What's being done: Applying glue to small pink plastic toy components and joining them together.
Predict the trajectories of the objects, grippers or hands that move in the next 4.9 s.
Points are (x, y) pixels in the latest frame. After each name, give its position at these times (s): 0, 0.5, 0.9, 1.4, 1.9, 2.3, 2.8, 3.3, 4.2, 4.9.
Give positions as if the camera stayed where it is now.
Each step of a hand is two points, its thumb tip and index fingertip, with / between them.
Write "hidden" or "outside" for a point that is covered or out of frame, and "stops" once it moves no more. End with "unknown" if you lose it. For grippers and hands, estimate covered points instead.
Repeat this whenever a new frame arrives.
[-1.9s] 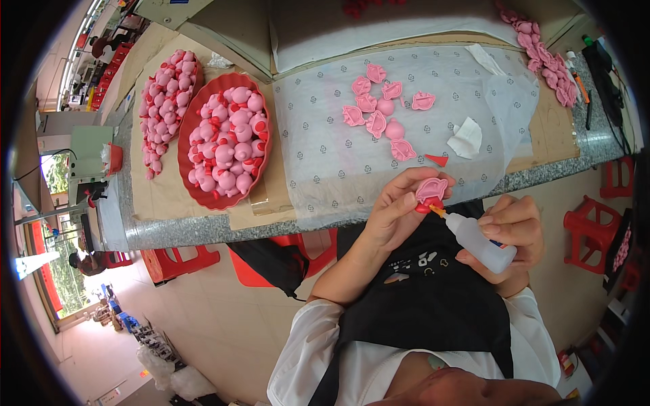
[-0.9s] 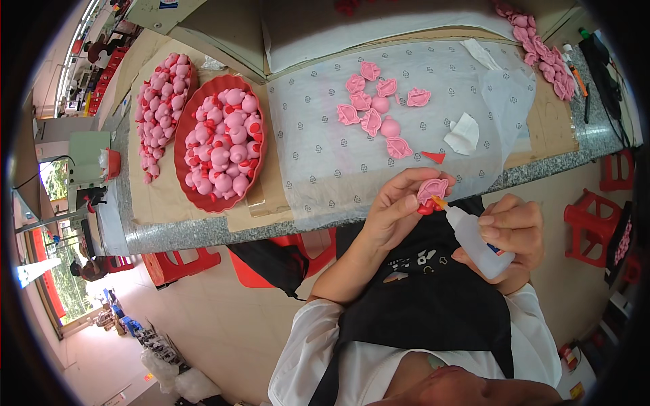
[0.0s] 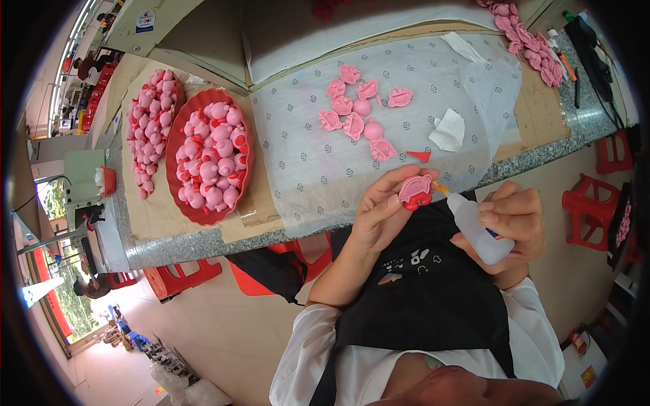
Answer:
glue bottle with orange nozzle: (479, 229) (479, 227) (474, 231) (473, 233) (478, 230) (475, 241) (473, 242) (463, 241) (516, 192) (544, 72)
pink toy half with red feet: (415, 191) (414, 188) (414, 186) (411, 184) (410, 183) (410, 182) (410, 181) (401, 181) (385, 180) (396, 165)
right hand: (447, 240)/(486, 217) (448, 238)/(487, 216) (444, 240)/(479, 219) (444, 243)/(479, 221) (446, 243)/(486, 218) (443, 258)/(481, 230) (441, 262)/(482, 231) (434, 258)/(468, 229) (492, 201)/(534, 172) (538, 73)/(545, 66)

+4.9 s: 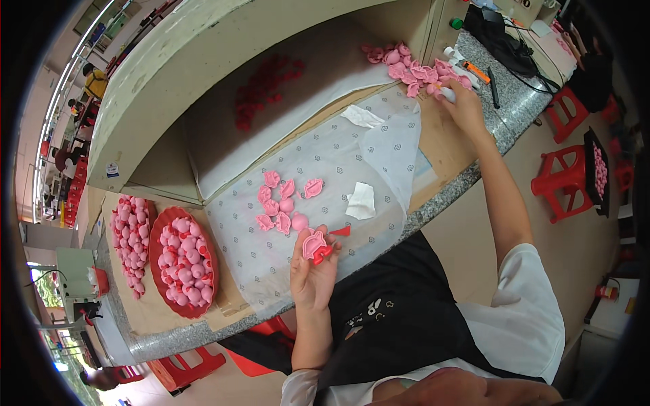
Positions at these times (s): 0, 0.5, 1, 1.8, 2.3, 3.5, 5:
glue bottle with orange nozzle: (448, 94) (374, 255) (354, 278) (376, 255) (370, 243) (371, 271) (375, 259)
pink toy half with red feet: (316, 247) (316, 215) (297, 232) (337, 257) (342, 261) (335, 271) (331, 277)
pink toy half shell: hidden (343, 257) (323, 276) (340, 256) (348, 255) (341, 267) (334, 273)
left hand: (301, 261)/(304, 228) (299, 230)/(301, 194) (281, 246)/(289, 211) (329, 265)/(333, 221) (339, 270)/(329, 225) (346, 279)/(332, 259) (323, 288)/(320, 275)
right hand: (443, 99)/(448, 88) (345, 270)/(345, 248) (334, 282)/(323, 264) (354, 264)/(336, 245) (354, 271)/(337, 249) (343, 278)/(338, 258) (345, 282)/(352, 269)

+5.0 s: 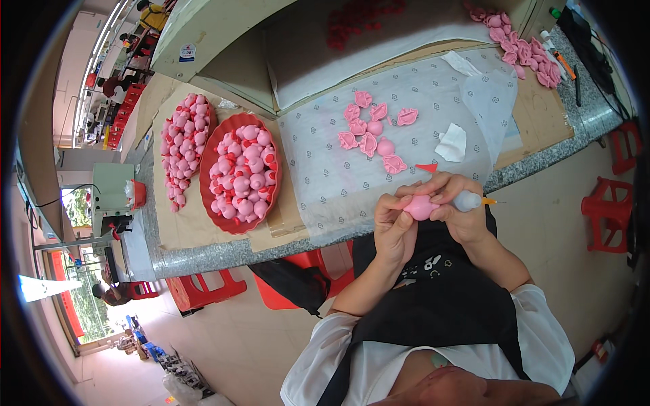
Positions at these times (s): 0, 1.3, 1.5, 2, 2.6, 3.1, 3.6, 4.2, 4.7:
glue bottle with orange nozzle: (466, 201) (445, 189) (477, 161) (443, 198) (482, 169) (455, 200) (403, 52) (394, 41) (466, 99)
pink toy half with red feet: (417, 209) (413, 209) (399, 194) (401, 193) (404, 190) (409, 196) (246, 177) hidden hidden
pink toy half shell: (421, 206) (400, 193) (397, 191) (403, 189) (404, 187) (410, 193) (246, 175) hidden hidden
small white tissue: (451, 143) (407, 198) (446, 165) (412, 186) (450, 142) stops
left hand: (406, 220)/(405, 206) (398, 203)/(410, 178) (405, 209)/(400, 177) (416, 191)/(399, 170) (420, 206)/(396, 177) (396, 205)/(398, 184) (252, 174)/(236, 164) (250, 148)/(233, 137) (411, 127)/(409, 117)
right hand: (431, 218)/(440, 206) (413, 200)/(406, 189) (442, 174)/(447, 159) (417, 190)/(427, 177) (457, 171)/(457, 146) (420, 206)/(426, 195) (394, 63)/(394, 52) (402, 49)/(389, 33) (445, 100)/(441, 95)

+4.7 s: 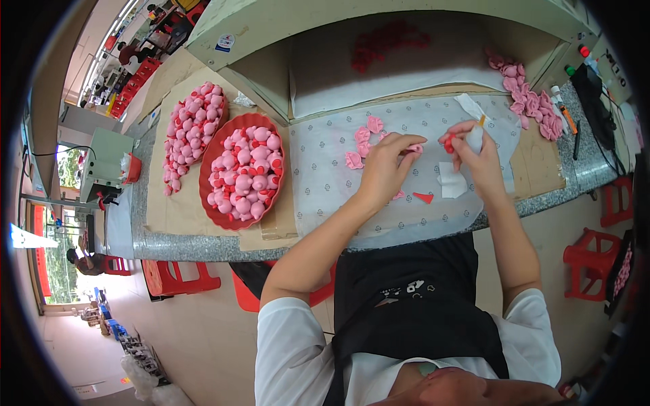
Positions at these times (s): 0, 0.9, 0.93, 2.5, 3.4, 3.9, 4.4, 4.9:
glue bottle with orange nozzle: (473, 140) (455, 200) (456, 200) (463, 201) (454, 258) stops
pink toy half shell: (414, 148) (418, 196) (419, 197) (388, 199) (413, 218) stops
red toy feet piece: (448, 142) (429, 195) (430, 195) (394, 212) (411, 231) (411, 232) (414, 233) (417, 234)
left hand: (418, 157)/(418, 148) (415, 201)/(413, 189) (416, 201)/(414, 191) (375, 210)/(385, 177) (397, 222)/(418, 201) (398, 223)/(419, 202) unknown
right hand: (454, 138)/(451, 132) (426, 206)/(429, 189) (427, 206)/(429, 190) (452, 214)/(455, 186) (428, 275)/(464, 248) (429, 276)/(463, 250) (426, 275)/(461, 250) (430, 264)/(461, 245)

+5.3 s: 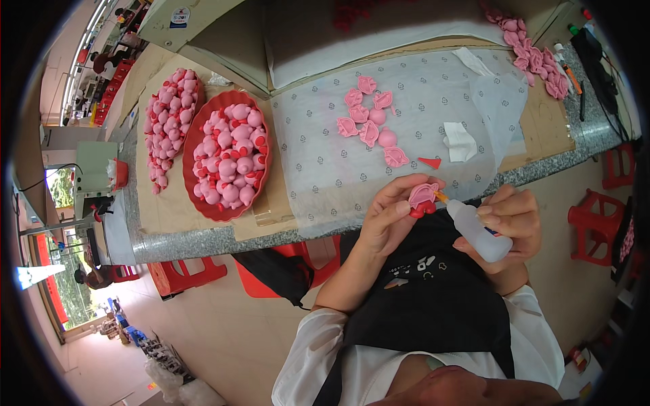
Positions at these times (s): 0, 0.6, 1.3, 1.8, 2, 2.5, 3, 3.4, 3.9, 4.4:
glue bottle with orange nozzle: (479, 231) (489, 233) (485, 230) (492, 228) (492, 227) (478, 231) (479, 231) (486, 223) (485, 231) (485, 232)
left hand: (405, 206)/(424, 174) (402, 205)/(421, 170) (402, 205)/(421, 170) (403, 206)/(421, 171) (401, 202)/(419, 167) stops
right hand: (451, 240)/(488, 222) (459, 251)/(502, 222) (454, 243)/(493, 218) (463, 241)/(503, 217) (462, 242)/(502, 217) (448, 241)/(484, 220) (450, 245)/(487, 220) (453, 238)/(495, 211) (456, 247)/(497, 223) (456, 251)/(496, 223)

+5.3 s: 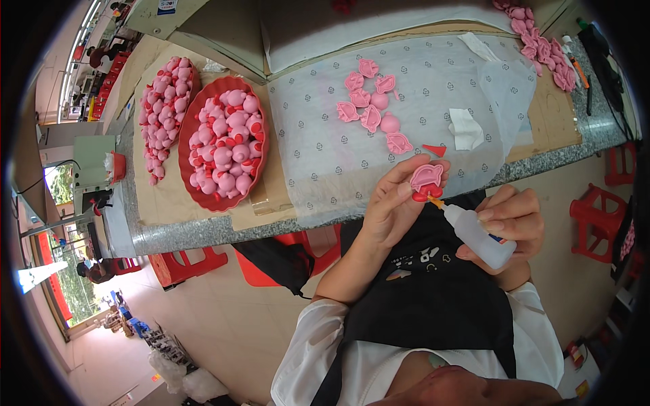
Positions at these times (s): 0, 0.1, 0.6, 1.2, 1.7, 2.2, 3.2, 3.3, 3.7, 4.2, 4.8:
glue bottle with orange nozzle: (478, 236) (477, 237) (479, 233) (529, 175) (537, 67) (552, 84) (483, 183) (483, 183) (474, 170) (455, 180) (466, 208)
pink toy half shell: (427, 177) (427, 177) (429, 180) (405, 174) (404, 161) (419, 162) (439, 183) (439, 185) (436, 185) (425, 192) (426, 197)
red toy feet piece: (427, 193) (427, 193) (428, 195) (408, 189) (408, 177) (420, 178) (440, 199) (440, 201) (440, 201) (433, 206) (413, 197)
pink toy half shell: (538, 69) (538, 69) (538, 69) (538, 69) (538, 69) (547, 79) (412, 199) (414, 202) (433, 194) (433, 199) (431, 202)
left hand: (408, 187)/(425, 154) (408, 188)/(426, 155) (411, 191)/(428, 158) (383, 188)/(400, 152) (386, 174)/(401, 140) (400, 169)/(419, 143) (431, 188)/(441, 148) (433, 190)/(441, 149) (429, 198)/(434, 155) (428, 210)/(440, 180) (426, 207)/(423, 190)
right hand: (449, 255)/(492, 227) (447, 255)/(491, 226) (446, 252)/(492, 226) (511, 183)/(541, 159) (534, 70)/(540, 59) (543, 89)/(543, 75) (452, 201)/(447, 165) (453, 204)/(446, 168) (451, 197)/(441, 176) (445, 190)/(430, 182) (427, 209)/(439, 186)

